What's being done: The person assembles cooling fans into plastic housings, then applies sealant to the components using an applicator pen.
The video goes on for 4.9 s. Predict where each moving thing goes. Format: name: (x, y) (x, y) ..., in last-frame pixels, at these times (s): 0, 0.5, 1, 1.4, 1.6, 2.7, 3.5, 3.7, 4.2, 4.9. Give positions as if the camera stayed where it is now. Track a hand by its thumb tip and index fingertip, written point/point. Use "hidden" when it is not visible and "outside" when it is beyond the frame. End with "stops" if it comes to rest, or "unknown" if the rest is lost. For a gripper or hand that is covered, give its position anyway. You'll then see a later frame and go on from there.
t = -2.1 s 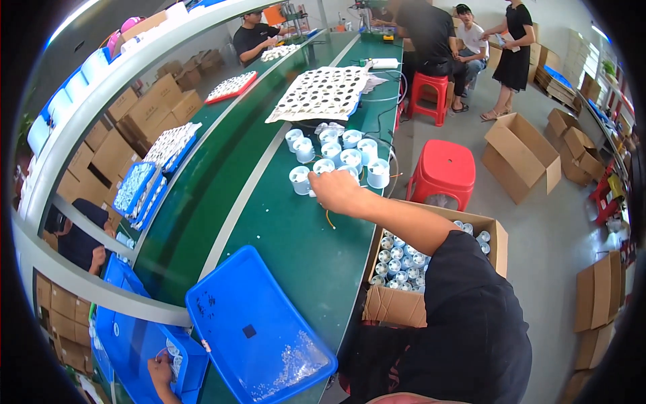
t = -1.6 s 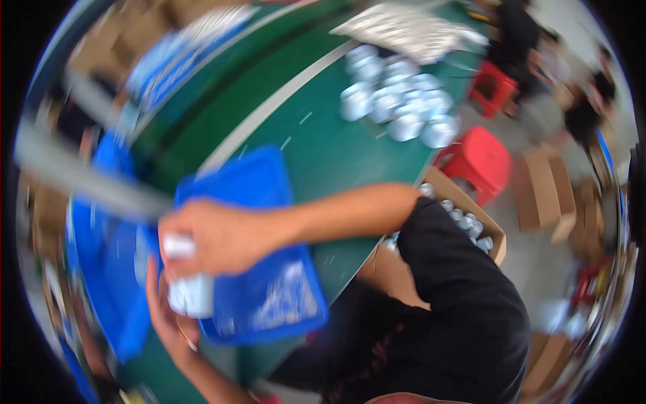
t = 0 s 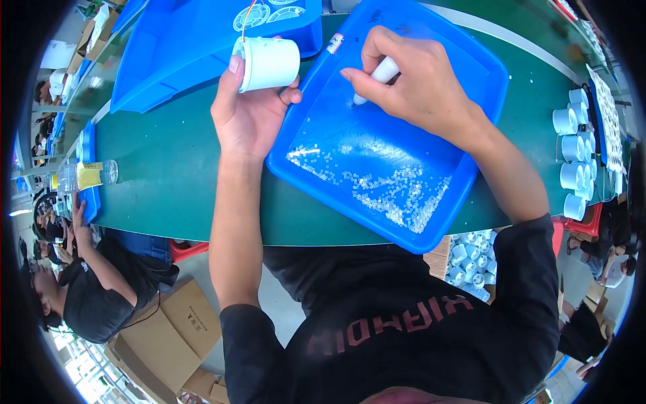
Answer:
white applicator pen: (378, 78) (388, 63) (431, 15) (440, 1) (435, 3) hidden (431, 3) (431, 1) (445, 11) (424, 75)
left hand: (224, 59)/(271, 39) (249, 59)/(265, 43) (254, 58)/(267, 42) (255, 61)/(267, 43) (255, 60)/(270, 43) (255, 61)/(269, 42) (256, 60)/(269, 42) (256, 61)/(268, 42) (238, 60)/(266, 42) (238, 71)/(266, 43)
right hand: (352, 80)/(370, 64) (371, 55)/(380, 45) (423, 4)/(434, 5) outside outside unknown

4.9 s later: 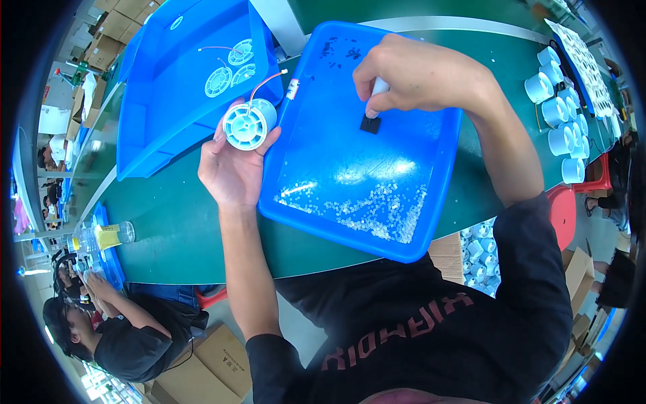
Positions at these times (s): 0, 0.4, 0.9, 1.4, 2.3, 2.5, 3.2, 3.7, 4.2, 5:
pale blue fan housing with red wire: (249, 124) (265, 114) (278, 115) (279, 117) (278, 138) (249, 130) (286, 130) (289, 129) (188, 120) (218, 83)
white applicator pen: (378, 95) (358, 92) (322, 106) (302, 115) (304, 156) (305, 142) (329, 162) (335, 165) (420, 0) (533, 70)
left hand: (216, 135)/(237, 101) (246, 122)/(238, 104) (257, 123)/(249, 107) (255, 122)/(252, 109) (242, 126)/(251, 121) (220, 130)/(221, 120) (308, 137)/(242, 117) (311, 137)/(251, 117) (181, 120)/(152, 125) (215, 54)/(193, 50)
right hand: (373, 108)/(371, 95) (359, 106)/(348, 90) (321, 115)/(324, 100) (319, 132)/(318, 112) (313, 170)/(296, 147) (323, 165)/(325, 140) (332, 161)/(309, 138) (338, 161)/(310, 139) (425, 14)/(425, 7) (535, 78)/(542, 74)

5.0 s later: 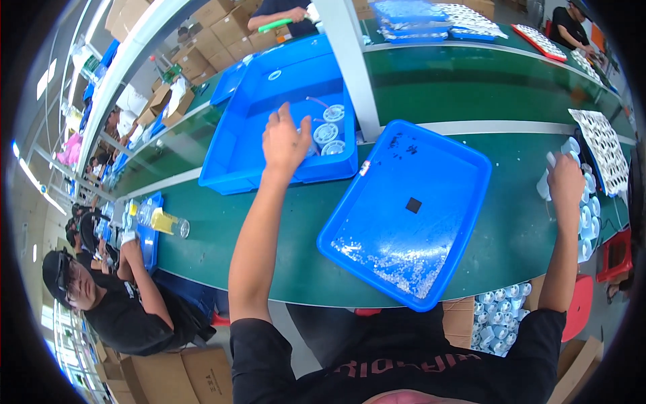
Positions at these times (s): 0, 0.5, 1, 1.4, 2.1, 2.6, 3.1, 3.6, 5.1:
pale blue fan housing with orange wire: (547, 185) (534, 198) (374, 211) (303, 199) (313, 195) (313, 195) (313, 196) hidden (314, 197)
white applicator pen: (551, 161) (534, 171) (371, 193) (369, 207) (368, 217) (367, 216) (374, 204) (369, 217) (414, 129)
left hand: (310, 121)/(292, 111) (355, 207)/(355, 186) (350, 197)/(367, 160) (268, 183)/(311, 171) (285, 180)/(317, 172) unknown
right hand: (552, 168)/(558, 163) (528, 182)/(541, 173) (374, 202)/(378, 179) (347, 209)/(359, 212) (349, 227)/(362, 221) (349, 226)/(362, 220) (356, 213)/(367, 209) (351, 230)/(361, 224) (402, 125)/(410, 132)

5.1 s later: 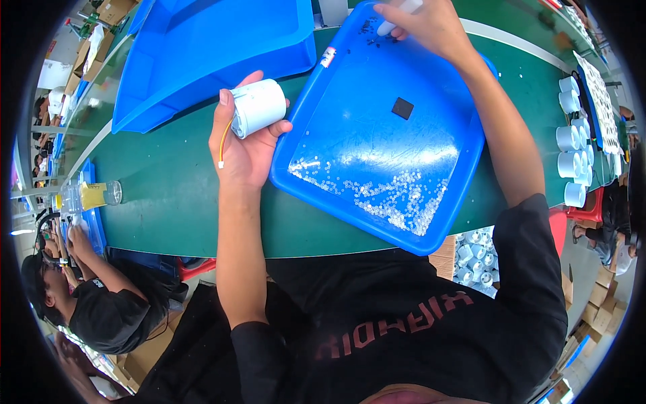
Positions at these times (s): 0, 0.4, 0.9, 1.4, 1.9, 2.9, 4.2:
pale blue fan housing with orange wire: (256, 107) (254, 105) (272, 96) (295, 94) (307, 101) (329, 114) (364, 126)
white applicator pen: (400, 14) (397, 18) (426, 73) (427, 66) (357, 103) (359, 136) (410, 134)
left hand: (213, 91)/(258, 73) (211, 92)/(255, 72) (253, 100)/(260, 66) (284, 101)/(268, 79) unknown
right hand: (384, 7)/(394, 18) (384, 12)/(394, 22) (402, 76)/(417, 79) (407, 83)/(411, 65) (370, 121)/(376, 110) (371, 155)/(356, 139) (413, 131)/(379, 103)

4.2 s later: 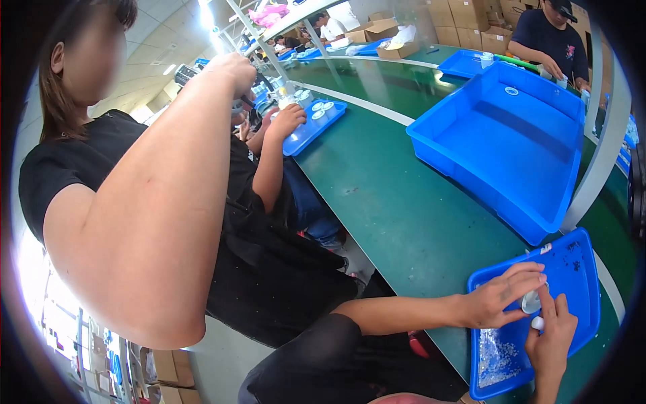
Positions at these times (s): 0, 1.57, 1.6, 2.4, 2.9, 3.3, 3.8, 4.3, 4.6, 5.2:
pale blue fan housing with orange wire: (529, 298) (524, 285) (524, 284) outside (546, 403) outside hidden (523, 263) (507, 269) (509, 284)
white applicator pen: (537, 323) (518, 327) (526, 327) outside outside outside hidden (563, 337) (544, 320) (531, 318)
small white fan impeller: (531, 300) (515, 282) (514, 280) hidden hidden hidden (548, 399) stops
left hand: (520, 313)/(541, 280) (516, 301)/(527, 268) (516, 302)/(527, 269) (503, 325)/(528, 302) (505, 317)/(527, 298) (505, 313)/(526, 295) (506, 322)/(529, 297) (514, 251)/(534, 247) (508, 234)/(522, 250) (514, 251)/(519, 264)
right hand: (539, 324)/(542, 294) (516, 322)/(527, 301) (519, 321)/(530, 295) unknown

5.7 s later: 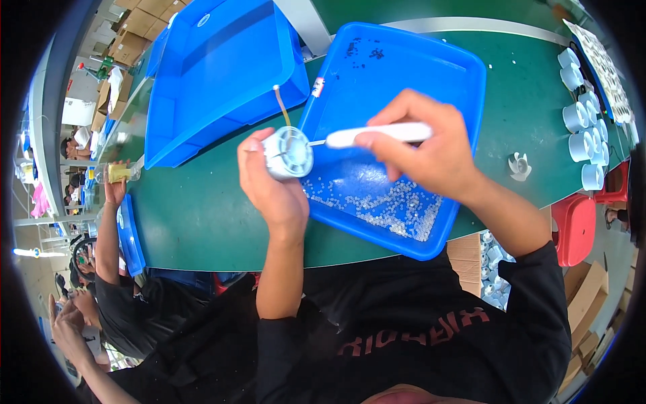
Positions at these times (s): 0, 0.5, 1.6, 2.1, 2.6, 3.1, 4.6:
pale blue fan housing with orange wire: (288, 154) (279, 154) (301, 149) (358, 177) (351, 181) (356, 170) (358, 167)
white applicator pen: (378, 134) (386, 122) (539, 129) (389, 122) (388, 159) (389, 139) (366, 131)
small white fan impeller: (519, 167) (519, 167) (519, 164) (366, 173) (359, 171) stops
left hand: (247, 144)/(268, 131) (241, 145)/(260, 126) (298, 148)/(270, 109) (376, 196)/(345, 130) (379, 192)/(355, 159) (376, 176)/(352, 150) (380, 176)/(336, 140)
right hand: (363, 145)/(373, 132) (378, 123)/(386, 121) (508, 170)/(527, 128) (372, 185)/(369, 152) (378, 193)/(374, 181) (374, 185)/(378, 167) (372, 180)/(377, 167)

